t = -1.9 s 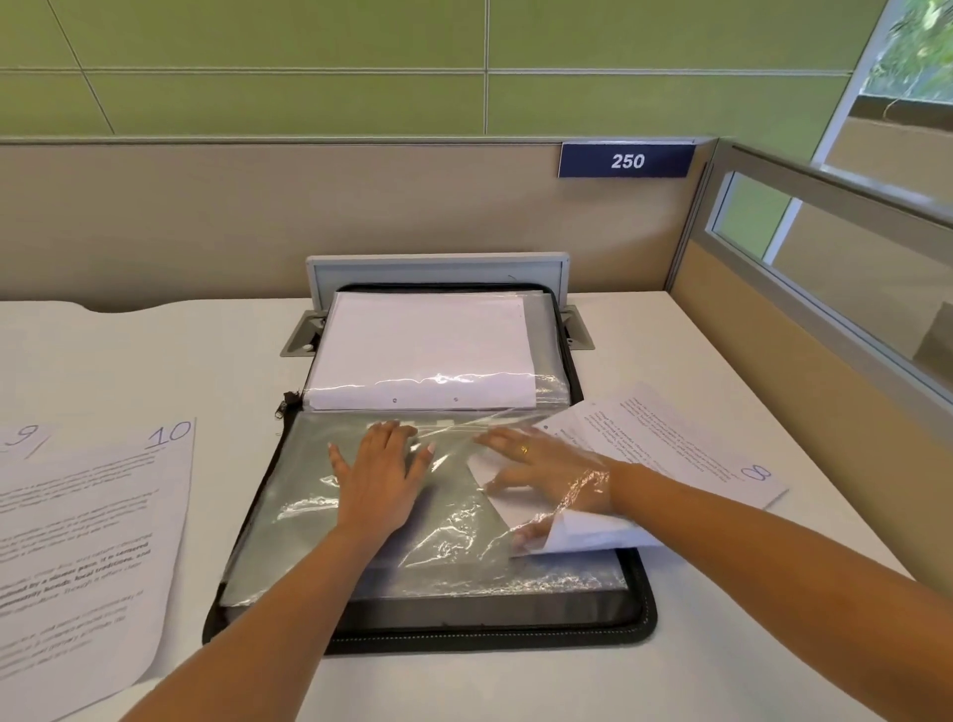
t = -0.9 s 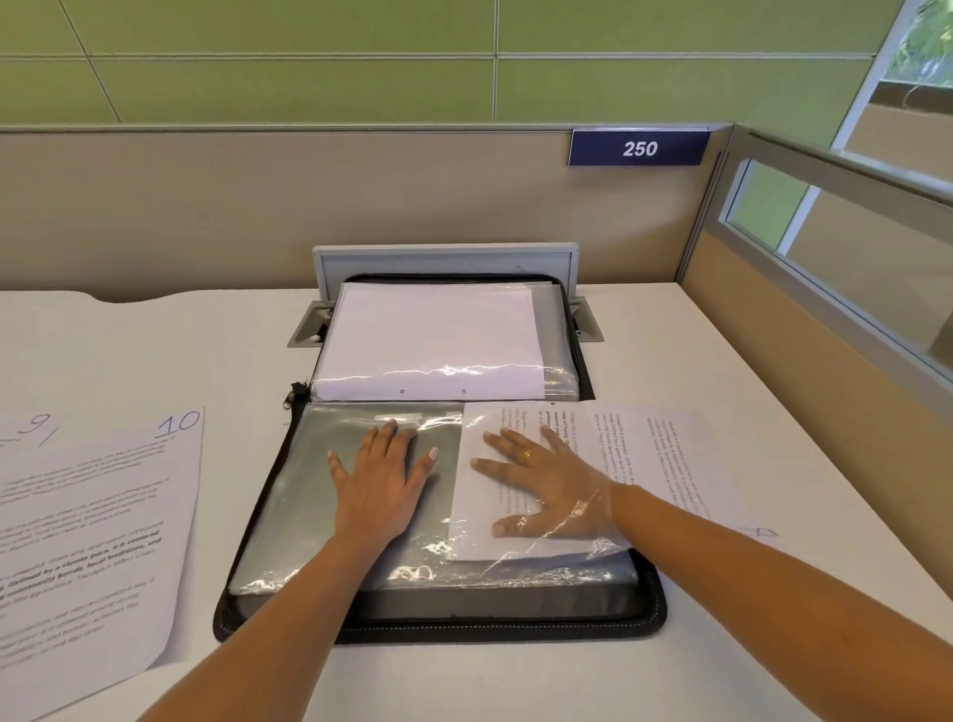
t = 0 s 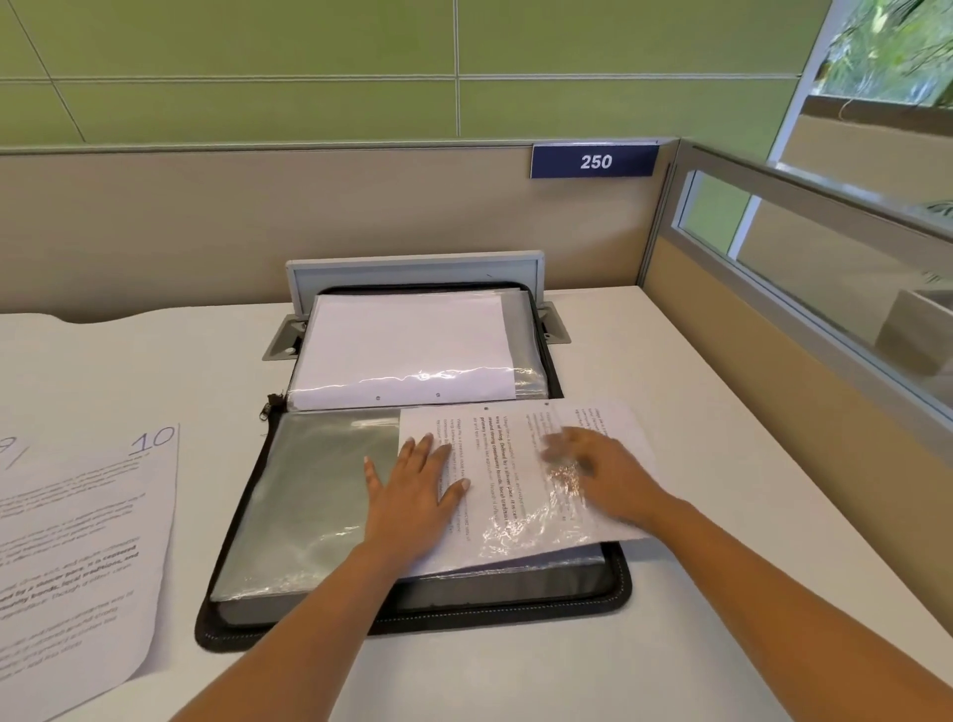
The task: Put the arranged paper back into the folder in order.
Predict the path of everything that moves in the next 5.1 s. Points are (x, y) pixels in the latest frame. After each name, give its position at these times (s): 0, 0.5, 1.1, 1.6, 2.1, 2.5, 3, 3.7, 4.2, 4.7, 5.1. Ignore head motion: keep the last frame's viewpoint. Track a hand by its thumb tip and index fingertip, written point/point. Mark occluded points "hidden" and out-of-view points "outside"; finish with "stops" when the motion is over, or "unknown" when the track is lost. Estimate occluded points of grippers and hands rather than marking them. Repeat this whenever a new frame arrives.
printed sheet numbered 8: (524, 484) (519, 481) (443, 483) (421, 485) (385, 486) (385, 487) (388, 489) (380, 402) (404, 317) (396, 346) (396, 346)
clear plastic folder sleeve: (410, 496) (402, 496) (412, 489) (410, 490) (409, 486) (410, 488) (414, 487) (411, 395) (420, 319) (408, 347) (408, 347)
left hand: (465, 471)/(446, 435) (473, 479)/(453, 441) (468, 483)/(449, 443) (468, 484)/(449, 446) (466, 482)/(449, 446) (462, 484)/(445, 448) (525, 546)/(506, 470) (436, 361)/(449, 362) (400, 468)/(398, 423) (394, 480)/(383, 441) (381, 503)/(374, 477)
right hand: (552, 467)/(539, 455) (630, 449)/(628, 438) (572, 449)/(580, 428) (547, 447)/(550, 437) (542, 437)/(527, 448) (541, 443)/(532, 463) (552, 450)/(571, 433) (455, 449)/(437, 412) (458, 410)/(454, 359) (452, 458)/(458, 422) (446, 499)/(445, 460)

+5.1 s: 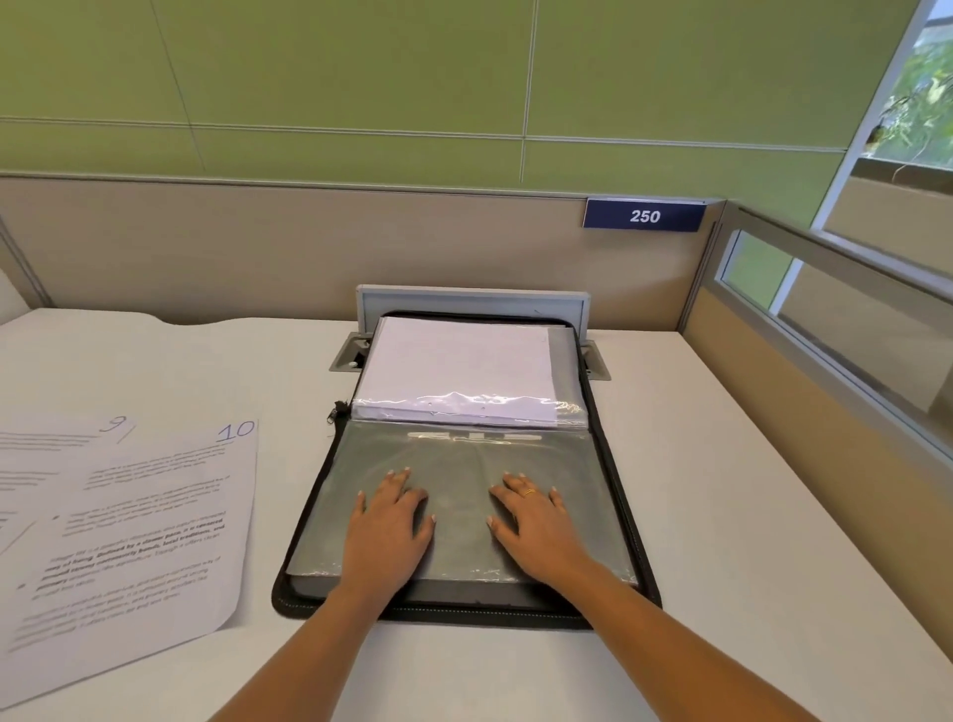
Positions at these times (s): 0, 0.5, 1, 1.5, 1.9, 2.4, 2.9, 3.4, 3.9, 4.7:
printed sheet numbered 9: (33, 473) (33, 473) outside outside outside outside outside (134, 427) (470, 439) (602, 493)
printed sheet numbered 10: (127, 543) (127, 543) (183, 533) (213, 500) (191, 485) stops
left hand: (432, 507)/(425, 484) (215, 529)/(214, 509) (30, 525)/(1, 497) outside outside outside outside (54, 421)/(46, 404) (358, 493)/(355, 465) (504, 531)/(482, 481)
right hand: (490, 510)/(490, 475) (352, 489)/(354, 472) (130, 550)/(182, 490) (71, 496)/(100, 477) outside/(24, 492) outside/(14, 499) outside/(46, 474) (235, 426)/(247, 411) (531, 477)/(538, 475) (548, 569)/(548, 521)

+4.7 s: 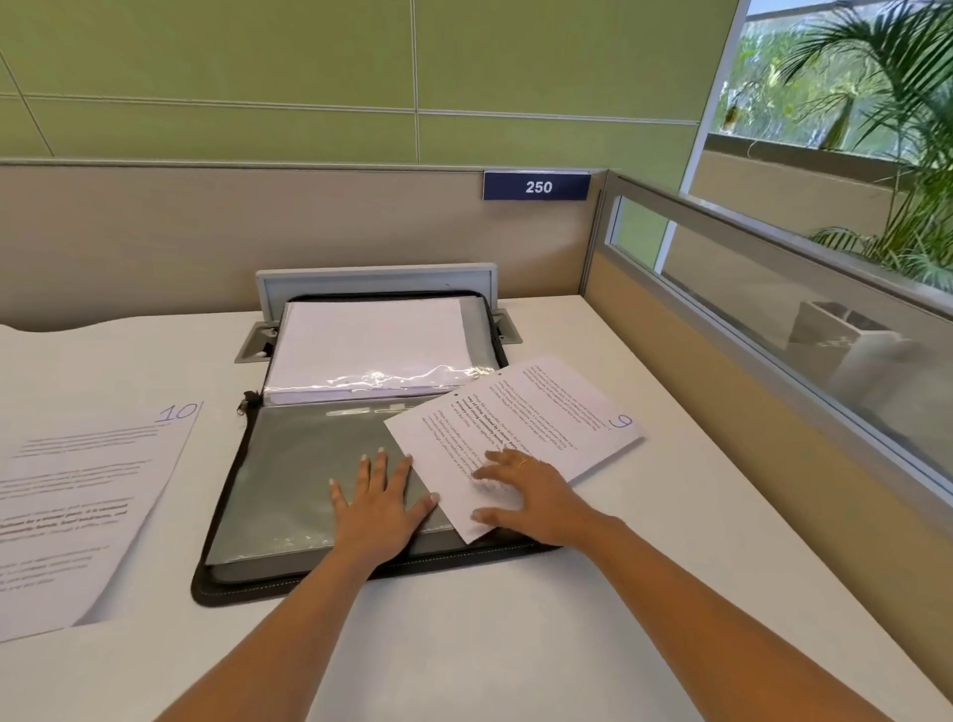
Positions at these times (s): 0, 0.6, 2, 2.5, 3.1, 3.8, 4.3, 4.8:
printed sheet numbered 9: (514, 436) (567, 431) (633, 430) (630, 431) (631, 430) (625, 431) (614, 427) (620, 451)
left hand: (431, 488)/(406, 447) (428, 488)/(408, 449) (467, 453)/(460, 423) (476, 409)/(475, 407) (491, 440)/(464, 438) (522, 471)/(501, 457) (509, 458)/(505, 444) (458, 423)/(451, 421)
right hand: (472, 513)/(470, 472) (488, 510)/(504, 448) (582, 463)/(570, 436) (582, 465)/(567, 437) (585, 460)/(573, 435) (554, 434)/(548, 418) (532, 464)/(516, 454) (539, 472)/(517, 486)

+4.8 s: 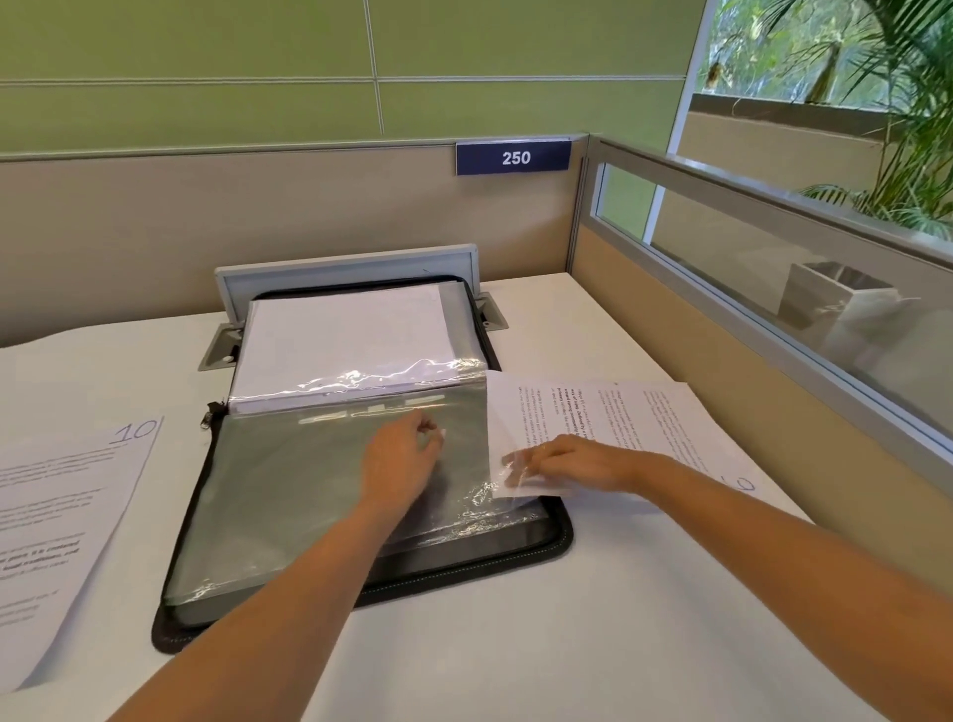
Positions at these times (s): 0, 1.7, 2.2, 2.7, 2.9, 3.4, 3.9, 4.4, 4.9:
printed sheet numbered 9: (618, 444) (587, 431) (578, 431) (569, 431) (559, 435) (545, 445) (534, 450) (524, 457) (491, 457)
left hand: (441, 423)/(434, 421) (497, 411)/(480, 428) (506, 398)/(493, 417) (485, 390)/(478, 418) (427, 401)/(415, 421) (426, 469)/(418, 421) (436, 476)/(431, 427) (452, 486)/(445, 435) (460, 492)/(449, 436)
right hand: (532, 472)/(508, 488) (461, 472)/(454, 439) unknown

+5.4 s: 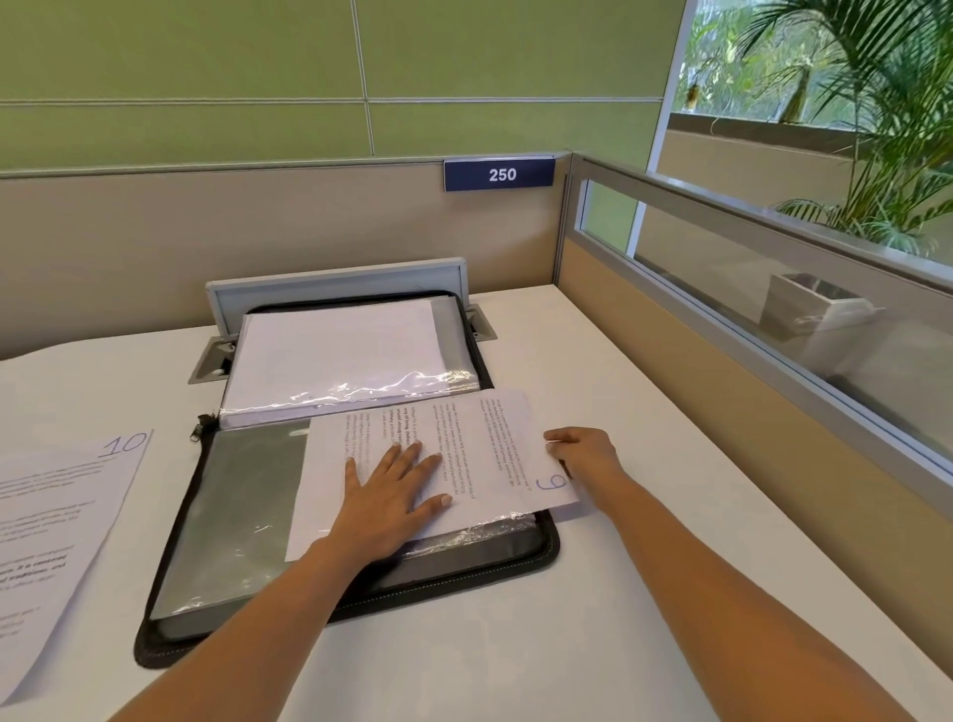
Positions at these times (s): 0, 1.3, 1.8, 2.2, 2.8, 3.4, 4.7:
printed sheet numbered 9: (427, 473) (382, 477) (332, 479) (334, 480) (314, 461) (316, 365) (338, 357)
printed sheet numbered 10: (42, 545) (42, 545) (42, 545) (42, 545) (42, 545) (42, 545) (2, 575)
clear plastic folder sleeve: (348, 499) (355, 492) (351, 488) (352, 488) (347, 455) (335, 359) (353, 357)
left hand: (447, 498)/(439, 446) (435, 494)/(430, 443) (432, 496)/(426, 447) (434, 502)/(429, 451) (406, 460)/(412, 458) (367, 387)/(386, 361) (113, 570)/(58, 539)
right hand: (553, 449)/(546, 441) (494, 442)/(502, 430) (455, 460)/(450, 446) (464, 462)/(455, 457) (496, 391)/(511, 371) (401, 415)/(380, 358) (254, 534)/(260, 487)

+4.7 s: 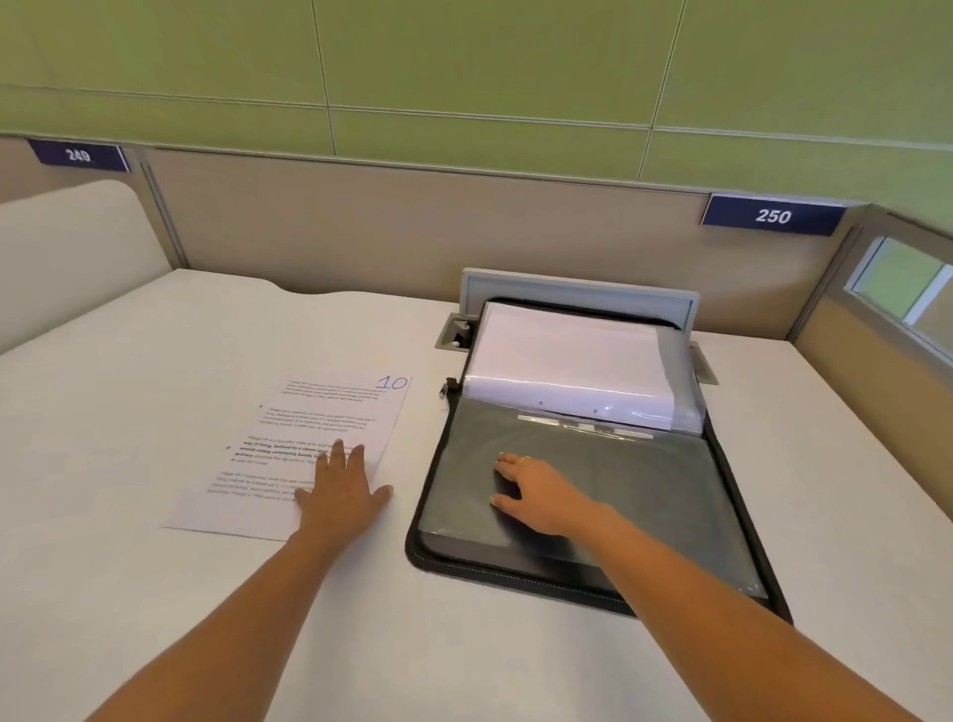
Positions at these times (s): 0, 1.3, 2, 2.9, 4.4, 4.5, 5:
printed sheet numbered 10: (305, 451) (422, 434) (673, 494) (835, 528) (873, 531) (879, 533) (857, 526)
left hand: (387, 479)/(356, 441) (385, 527)/(425, 493) (548, 520)/(544, 487) (650, 516)/(637, 482) (694, 510)/(687, 484) (706, 513)/(694, 486) (693, 483)/(678, 491)
right hand: (490, 493)/(493, 455) (591, 444)/(597, 454) (829, 558)/(905, 554) (703, 546)/(704, 503) (730, 525)/(706, 492) (722, 535)/(708, 493) (734, 522)/(707, 515)

